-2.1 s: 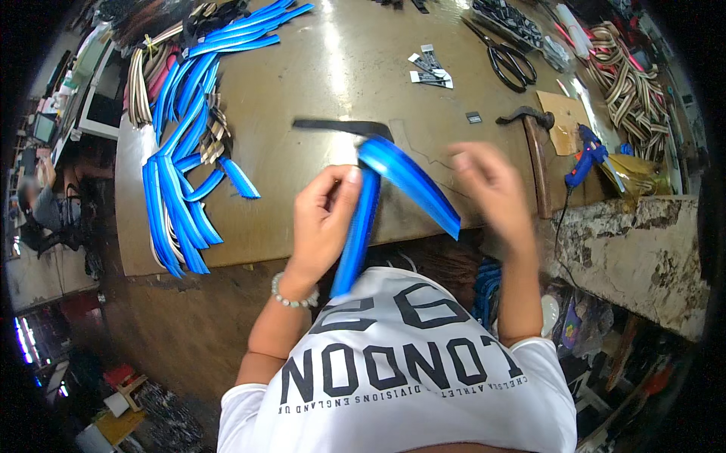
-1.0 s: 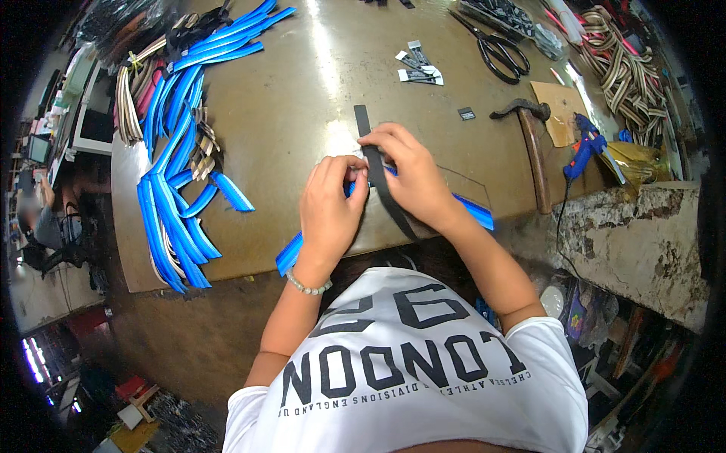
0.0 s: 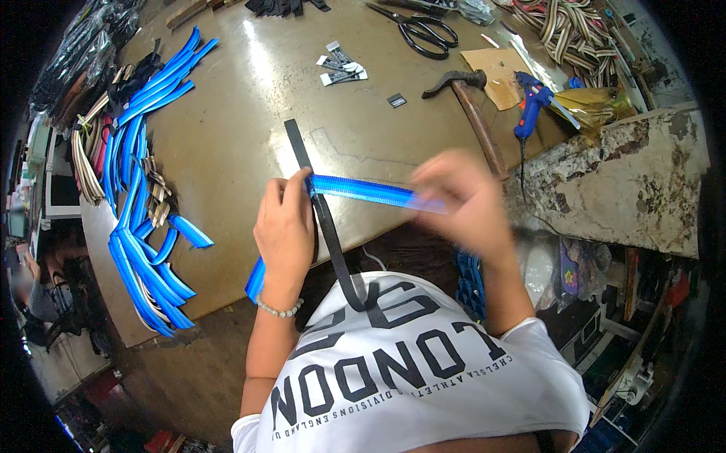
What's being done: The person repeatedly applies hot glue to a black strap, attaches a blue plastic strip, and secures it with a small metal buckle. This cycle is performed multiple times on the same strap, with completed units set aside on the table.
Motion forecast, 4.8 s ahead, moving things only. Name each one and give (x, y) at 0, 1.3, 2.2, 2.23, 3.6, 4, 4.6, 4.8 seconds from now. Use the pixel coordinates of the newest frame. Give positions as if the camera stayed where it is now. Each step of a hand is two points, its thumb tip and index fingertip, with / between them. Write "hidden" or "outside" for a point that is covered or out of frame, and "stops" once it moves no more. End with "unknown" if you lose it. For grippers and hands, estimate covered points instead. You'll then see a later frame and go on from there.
blue hot glue gun: (532, 102) (370, 164) (536, 100) stops
black strap: (322, 213) (325, 201) (322, 191) (321, 191) (309, 194) stops
bunch of black-and-white labels: (337, 59) (337, 59) (337, 59) (337, 59) (336, 194) hidden hidden hidden
small black-and-white label: hidden hidden hidden hidden (323, 216) (327, 211) (326, 212) (324, 199)
small black-and-white label: hidden hidden hidden hidden (272, 232) (282, 228) (289, 235) (289, 227)
left hand: (304, 192)/(307, 169) (305, 203)/(302, 187) (306, 200)/(301, 184) (305, 200)/(301, 184) (293, 224)/(289, 199) (306, 210)/(307, 203) (317, 221)/(313, 212) (314, 207)/(309, 208)
right hand: (419, 216)/(424, 184) (371, 186)/(375, 145) (353, 49)/(354, 40) (347, 48)/(347, 39) (346, 192)/(340, 183) (331, 220)/(317, 209) (334, 212)/(327, 205) (327, 196)/(326, 194)

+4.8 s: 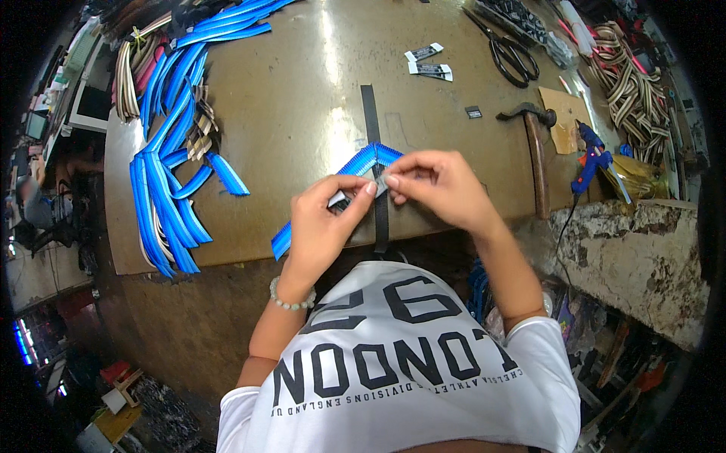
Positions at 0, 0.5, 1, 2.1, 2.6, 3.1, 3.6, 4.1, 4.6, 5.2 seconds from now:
wooden-handled hammer: (535, 153) (535, 153) (535, 153) (516, 131) (431, 133) (536, 130) (532, 129) (540, 138) stops
blue V-shaped strip: (375, 153) (370, 154) (376, 159) (380, 156) (379, 154) (214, 12) (212, 30) hidden hidden hidden
black strap: (378, 172) (378, 172) (378, 172) (369, 94) (369, 92) outside (197, 7) hidden hidden hidden
black strap: hidden hidden hidden hidden hidden hidden hidden (365, 7) (354, 115) (366, 123)
small black-and-white label: (381, 183) (370, 157) (373, 153) (367, 159) (366, 155) hidden hidden hidden hidden hidden
small black-and-white label: (337, 200) (341, 170) hidden hidden hidden hidden hidden hidden (344, 230) (334, 183)
left hand: (370, 188)/(363, 187) (362, 161)/(353, 158) (365, 163)/(359, 156) (348, 170)/(343, 151) (356, 168)/(348, 156) (187, 19)/(187, 20) outside (348, 10)/(338, 33) (362, 220)/(350, 226) (370, 207)/(369, 171)
right hand: (388, 181)/(384, 179) (376, 153)/(384, 149) (391, 174)/(389, 157) (510, 140)/(506, 150) (436, 147)/(447, 160) (530, 139)/(545, 148) (529, 140)/(545, 146) (443, 116)/(428, 102) (334, 41)/(346, 40) (393, 160)/(378, 143)

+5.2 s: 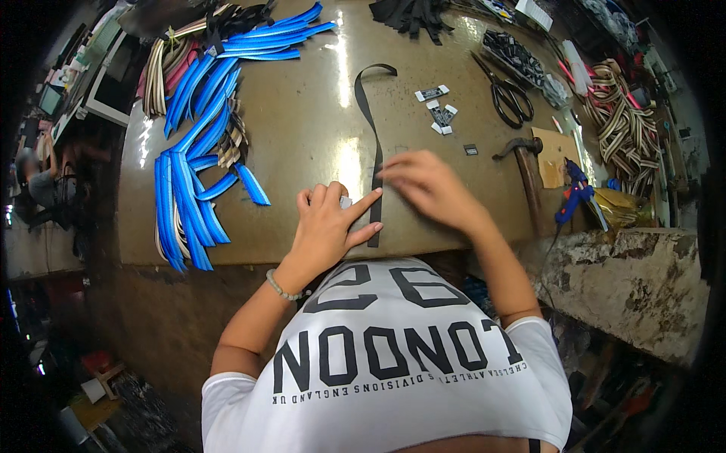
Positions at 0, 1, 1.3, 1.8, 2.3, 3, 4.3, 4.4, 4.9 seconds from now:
blue hot glue gun: (576, 189) (580, 185) (443, 171) (415, 143) (582, 171) (577, 182) (577, 182) (577, 182) (577, 160)
blue V-shaped strip: hidden hidden hidden hidden hidden (174, 157) (367, 169) stops
small black-and-white label: (346, 203) (341, 213) (339, 216) (341, 218) hidden hidden hidden hidden hidden
left hand: (376, 226)/(377, 195) (375, 230)/(374, 200) (374, 232)/(372, 202) (375, 234)/(373, 202) (212, 166)/(201, 157) (183, 154)/(170, 159) (357, 172)/(350, 163) (358, 174)/(354, 165) (361, 175)/(356, 169)
right hand: (399, 187)/(387, 172) (570, 180)/(577, 187) (445, 191)/(458, 154) (418, 160)/(425, 130) (576, 167)/(583, 178) (479, 132)/(479, 128) (382, 179)/(376, 161) (386, 180)/(378, 163) (561, 156)/(566, 161)

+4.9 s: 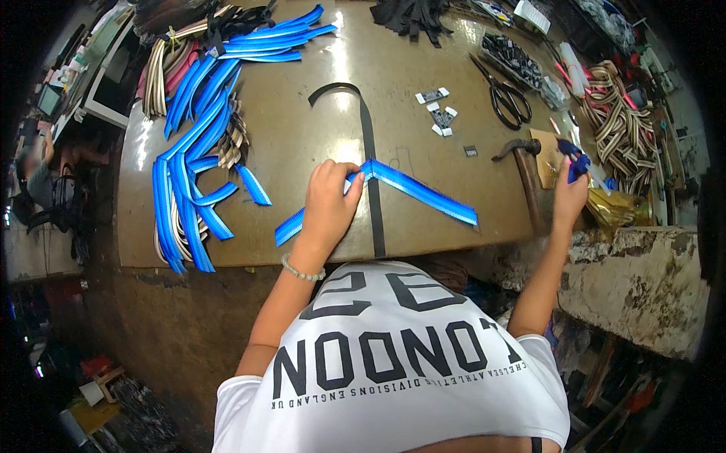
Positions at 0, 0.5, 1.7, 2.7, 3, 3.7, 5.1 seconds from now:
blue hot glue gun: (575, 161) (418, 144) (576, 192) stops
wooden-handled hammer: (526, 179) (526, 179) (526, 179) (526, 179) (526, 179) (526, 179) (408, 168)
blue V-shaped strip: (371, 169) (372, 171) (373, 170) (376, 181) (376, 181) (379, 185) (371, 181)
small black-and-white label: hidden hidden (333, 211) (348, 192) (346, 193) hidden hidden
left hand: (362, 176)/(357, 171) (365, 179)/(358, 176) (356, 197)/(353, 192) (367, 182)/(360, 172) (364, 184)/(360, 173) (368, 186)/(361, 177) (340, 197)/(338, 189)
right hand: (559, 157)/(564, 162) (413, 159)/(432, 138) (415, 172)/(420, 169) (389, 260)/(372, 241) (390, 212)/(379, 195) (380, 168)/(381, 161) (406, 193)/(424, 198)

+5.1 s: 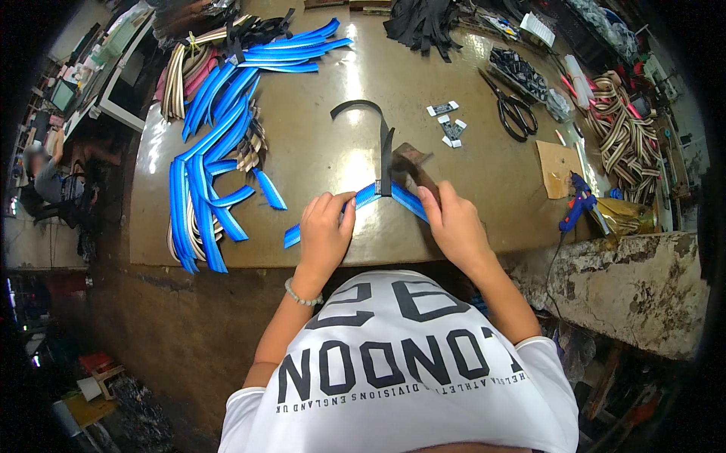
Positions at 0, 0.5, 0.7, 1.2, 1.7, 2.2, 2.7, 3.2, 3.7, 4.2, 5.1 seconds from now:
blue hot glue gun: (581, 200) (581, 200) (581, 200) (581, 200) (581, 200) (581, 200) (581, 200) (583, 185) (445, 172) (471, 197) (574, 187)
wooden-handled hammer: (420, 177) (524, 173) (528, 181) stops
black strap: (386, 147) (382, 146) (394, 126) (407, 153) (393, 193) (396, 199) (398, 213) (397, 210) (399, 212) (393, 210) (392, 203)
blue V-shaped strip: (383, 189) (390, 183) (373, 149) (407, 196) (385, 195) (400, 184) (398, 185) (396, 188) (399, 190) (393, 184) (393, 181)
left hand: (353, 204)/(351, 196) (377, 202)/(366, 195) (372, 183)/(378, 181) (392, 191)/(383, 191) (383, 192)/(376, 184) (385, 188)/(389, 169) (387, 191)/(392, 179) (384, 208)/(385, 196) (386, 213)/(391, 197) (380, 211)/(385, 191) (382, 208)/(384, 204)
right hand: (417, 201)/(434, 207) (519, 181)/(530, 177) (447, 173)/(439, 173) (394, 166)/(388, 196) (397, 201)/(390, 179) (408, 207)/(398, 195) (405, 249)/(401, 243) (571, 180)/(575, 190) (440, 186)/(458, 159) (479, 209)/(485, 188) (410, 200)/(412, 195)

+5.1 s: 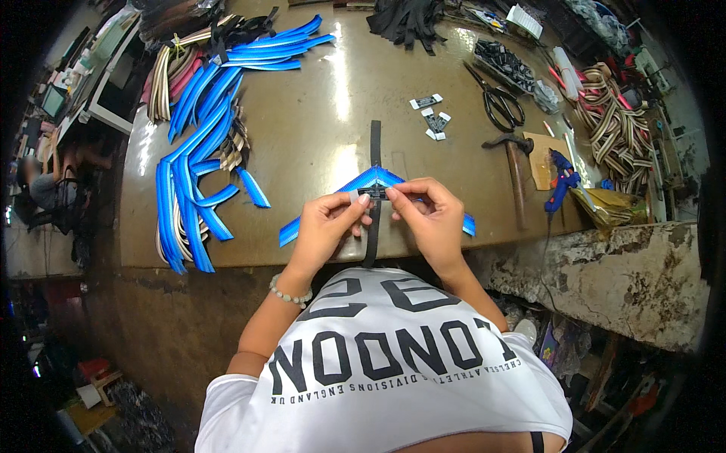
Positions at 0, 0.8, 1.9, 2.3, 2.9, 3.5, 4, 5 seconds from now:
black strap: (374, 210) (374, 210) (374, 210) (374, 210) (381, 194) (370, 132) (375, 129) (378, 131)
small black-and-white label: (375, 194) (381, 201) (379, 178) (378, 179) (377, 175) (388, 180) stops
left hand: (366, 203)/(368, 199) (371, 202)/(375, 194) (376, 179)/(365, 186) (370, 173)/(348, 158) (367, 186)/(361, 180) (378, 184)/(370, 173) (360, 185)/(365, 166) (362, 184)/(354, 176)
right hand: (393, 194)/(395, 189) (394, 205)/(387, 192) (383, 179)/(393, 188) (381, 179)/(392, 188) (381, 183)/(394, 189) (379, 141)/(381, 137) (513, 174)/(526, 177) (523, 173)/(524, 180)

